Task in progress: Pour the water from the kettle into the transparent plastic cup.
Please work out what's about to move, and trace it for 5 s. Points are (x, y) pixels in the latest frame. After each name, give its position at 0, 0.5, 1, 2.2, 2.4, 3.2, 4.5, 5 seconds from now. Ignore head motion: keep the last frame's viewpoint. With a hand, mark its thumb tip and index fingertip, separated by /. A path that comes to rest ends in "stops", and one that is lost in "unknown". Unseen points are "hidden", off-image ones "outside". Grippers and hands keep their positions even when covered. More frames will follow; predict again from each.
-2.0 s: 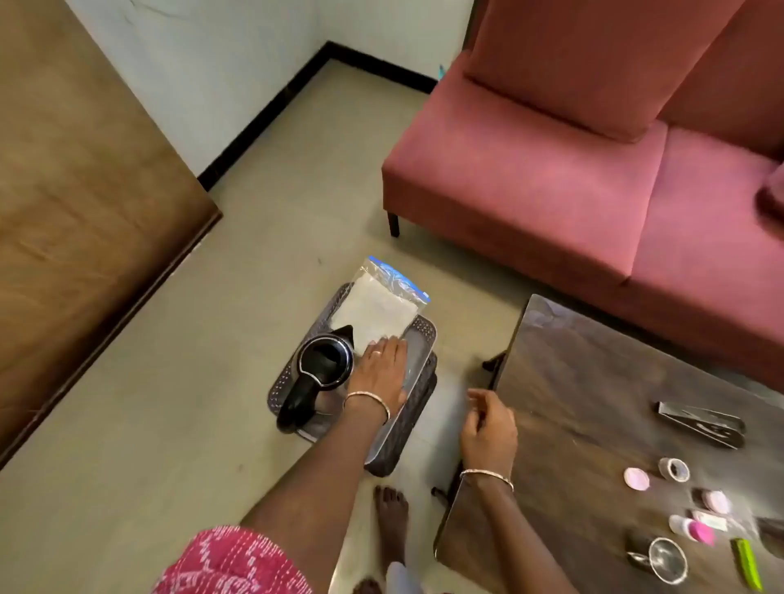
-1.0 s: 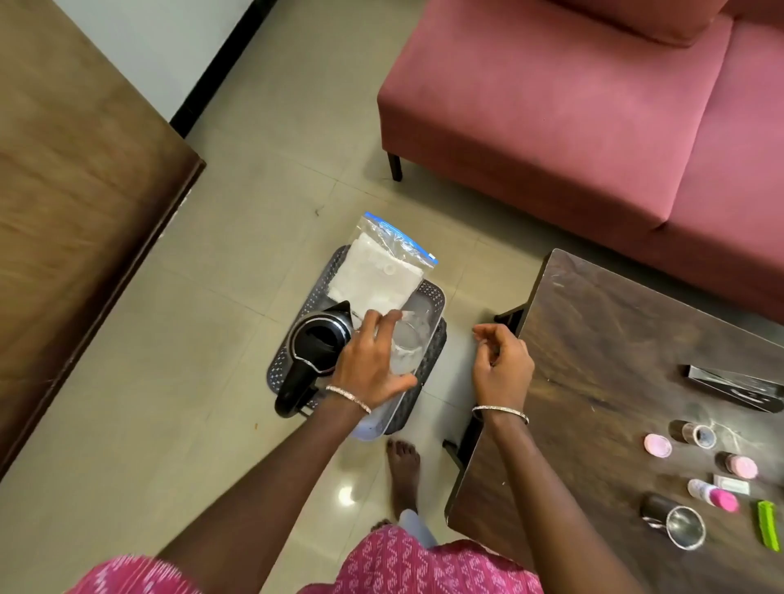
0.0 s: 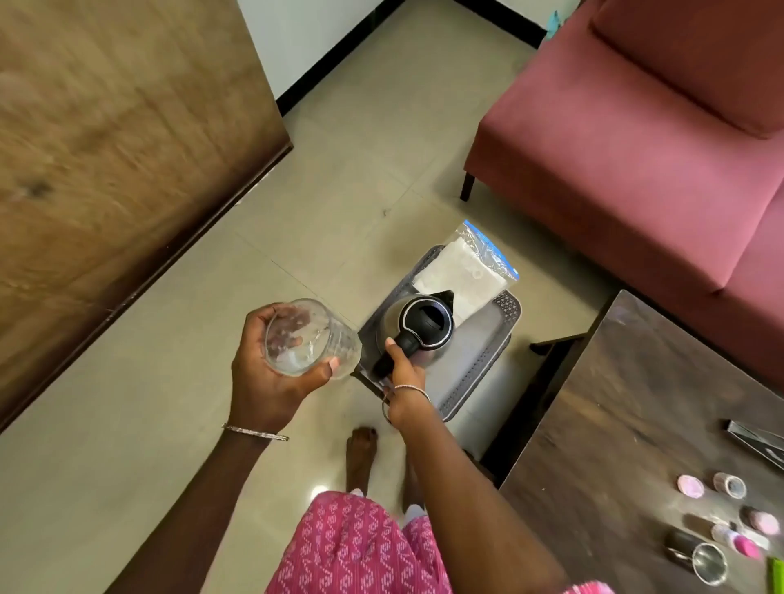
transparent plastic cup: (311, 340) (292, 333) (334, 307) (410, 318) (410, 320) (397, 321) (395, 319) (386, 314)
steel kettle with black handle: (416, 332) (423, 340) (449, 350) (534, 360) (530, 355) (524, 373) (528, 377) (516, 369)
left hand: (335, 359)/(293, 311) (318, 359)/(289, 302) (358, 346)/(337, 279) (429, 363)/(418, 287) (429, 364)/(418, 287) (419, 366)/(401, 291) (416, 363)/(398, 286) (409, 359)/(390, 282)
right hand: (382, 342)/(386, 353) (420, 364)/(429, 369) (473, 375)/(493, 381) (501, 308)/(626, 331) (495, 300)/(605, 322) (491, 317)/(618, 339) (487, 311)/(623, 341) (474, 303)/(606, 332)

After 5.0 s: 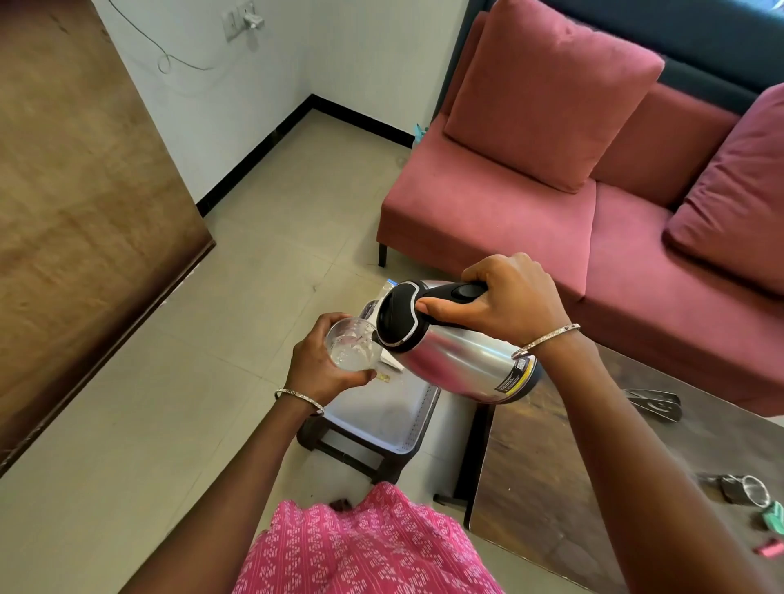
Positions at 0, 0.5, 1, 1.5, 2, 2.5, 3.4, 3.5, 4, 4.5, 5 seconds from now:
steel kettle with black handle: (453, 344) (446, 347) (441, 347) (441, 344) (441, 340) (440, 334) (449, 338) (450, 338) (453, 340) (445, 339) (440, 335)
right hand: (419, 302)/(494, 304) (414, 307)/(489, 307) (409, 306)/(485, 304) (407, 308)/(485, 302) (407, 305)/(486, 298) (407, 302)/(484, 296) (413, 303)/(488, 297) (415, 303)/(490, 297) (417, 304)/(491, 301) (409, 304)/(483, 301) (404, 302)/(479, 296)

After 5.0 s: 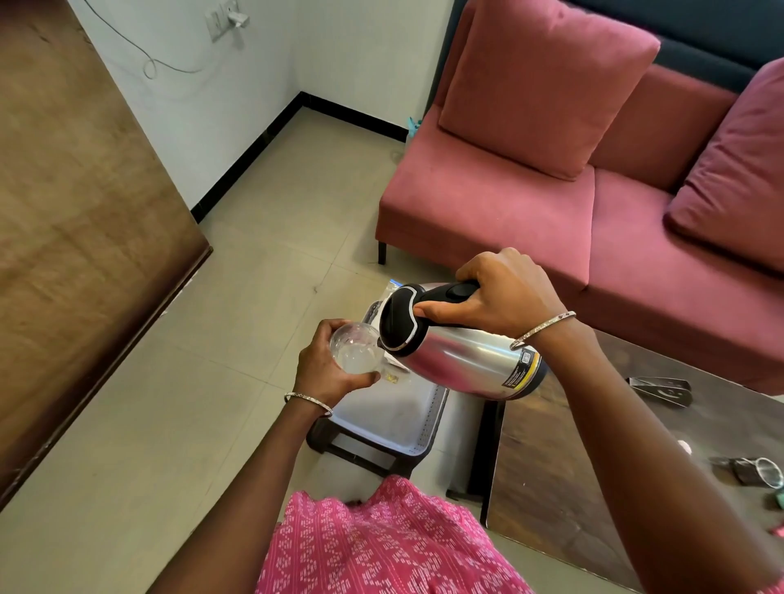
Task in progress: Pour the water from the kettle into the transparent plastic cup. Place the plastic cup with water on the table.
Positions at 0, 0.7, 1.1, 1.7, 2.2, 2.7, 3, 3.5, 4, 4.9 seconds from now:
transparent plastic cup: (356, 349) (359, 346) (352, 346) (320, 356) (309, 354) (307, 354) (308, 357) (333, 371) (459, 419) (779, 528)
steel kettle with black handle: (458, 344) (456, 343) (442, 356) (379, 367) (374, 379) (376, 371) (376, 376) (366, 376) stops
left hand: (380, 377)/(350, 327) (384, 374)/(353, 325) (376, 376)/(346, 328) (346, 379)/(312, 337) (334, 377)/(300, 336) (333, 376)/(299, 336) (334, 380)/(299, 339) (361, 397)/(325, 351) (484, 452)/(450, 393) outside/(772, 490)
right hand: (416, 309)/(493, 299) (432, 309)/(503, 304) (443, 314)/(482, 335) (382, 351)/(399, 369) (373, 378)/(383, 394) (363, 384)/(376, 389) (357, 398)/(370, 403) (376, 429)/(381, 436) (497, 441)/(481, 406) (769, 561)/(768, 497)

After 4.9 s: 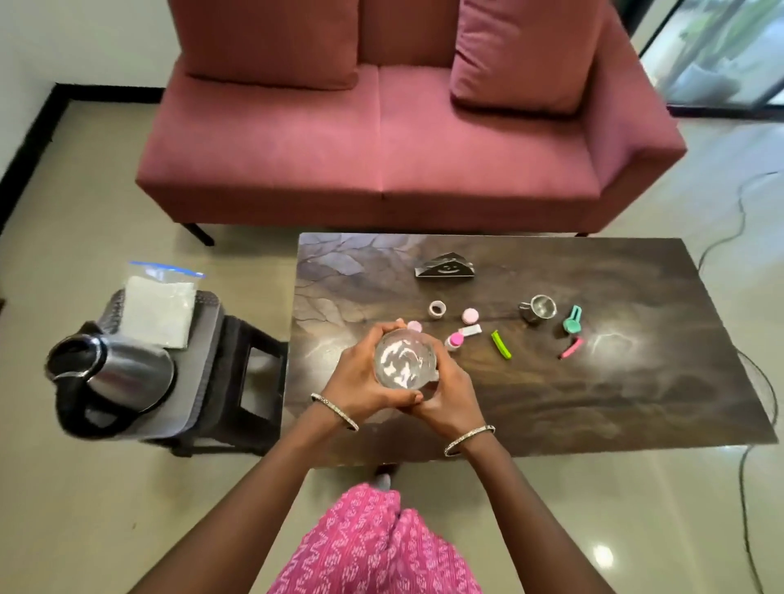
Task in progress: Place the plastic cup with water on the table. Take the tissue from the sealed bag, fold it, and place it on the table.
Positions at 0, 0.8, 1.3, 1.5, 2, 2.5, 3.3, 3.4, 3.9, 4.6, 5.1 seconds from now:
transparent plastic cup: (404, 361) (536, 275) (549, 261) (537, 265) (529, 272) (525, 276) (537, 270) stops
blue-zip plastic bag of tissues: (159, 305) (159, 305) (159, 305) (159, 305) (159, 305) (159, 305) (159, 305) (159, 305) (159, 305) (159, 305) (177, 286)
left hand: (422, 399)/(402, 328) (556, 278)/(539, 237) (568, 265)/(551, 232) (556, 268)/(540, 238) (544, 278)/(529, 249) (537, 281)/(519, 257) (470, 309)/(473, 302) (453, 315)/(456, 308) (304, 366)/(307, 358) (152, 302)/(154, 295) (165, 277)/(161, 269)
right hand: (392, 396)/(408, 336) (533, 266)/(557, 244) (551, 260)/(568, 235) (542, 267)/(553, 242) (534, 266)/(545, 250) (535, 279)/(546, 255) (516, 312)/(511, 309) (498, 318)/(493, 315) (362, 356)/(358, 358) (231, 280)/(229, 284) (208, 259)/(217, 276)

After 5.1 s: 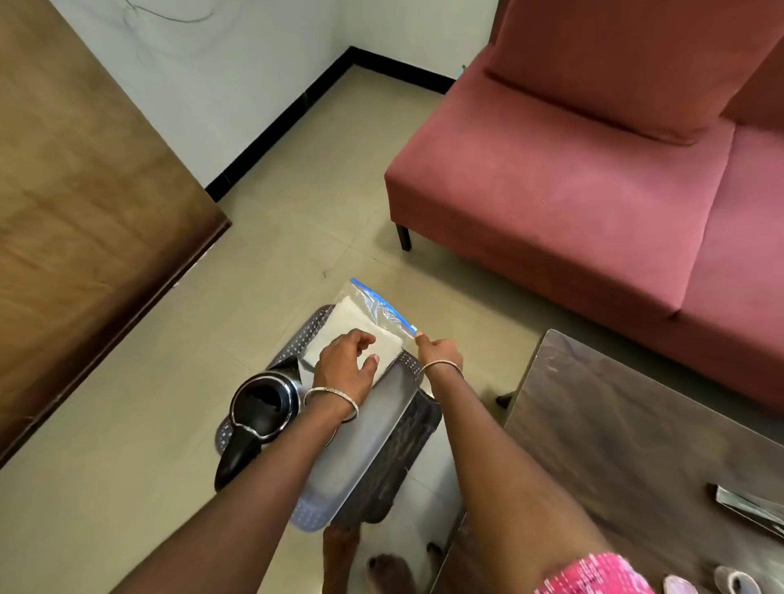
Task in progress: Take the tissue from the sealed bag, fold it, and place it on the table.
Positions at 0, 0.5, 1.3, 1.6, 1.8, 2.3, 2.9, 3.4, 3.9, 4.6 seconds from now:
blue-zip plastic bag of tissues: (364, 328) (369, 321) (376, 403) (438, 477) (486, 578) outside hidden hidden outside outside
left hand: (373, 355)/(371, 340) (368, 333)/(367, 319) (377, 380)/(358, 375) (414, 471)/(424, 436) outside unknown
right hand: (419, 332)/(418, 356) (384, 327)/(387, 328) (346, 427)/(340, 422) (468, 589)/(459, 564) unknown

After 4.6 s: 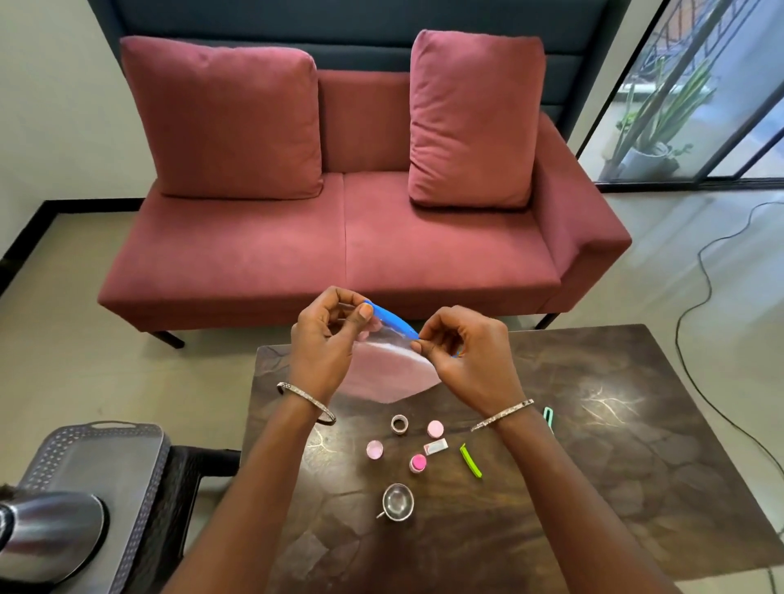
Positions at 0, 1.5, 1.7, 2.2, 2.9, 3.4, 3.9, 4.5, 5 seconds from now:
blue-zip plastic bag of tissues: (386, 358) (463, 408) (460, 413) (420, 435) (392, 420) (418, 406) (420, 408) (387, 388) (377, 390)
white tissue: hidden hidden hidden hidden hidden hidden hidden (482, 349) (486, 430)
left hand: (370, 303)/(368, 308) (437, 367)/(432, 372) (435, 371)/(433, 374) (422, 371)/(417, 374) (316, 388)/(354, 394) (337, 402)/(357, 384) (346, 398)/(364, 380) (329, 408)/(338, 391) (320, 412)/(329, 398)
right hand: (415, 344)/(426, 342) (471, 370)/(491, 364) (484, 368)/(502, 361) (432, 409)/(417, 409) (439, 470)/(414, 368) (455, 405)/(449, 383) (451, 399)/(456, 395) (519, 327)/(525, 328) (478, 378)/(484, 405)

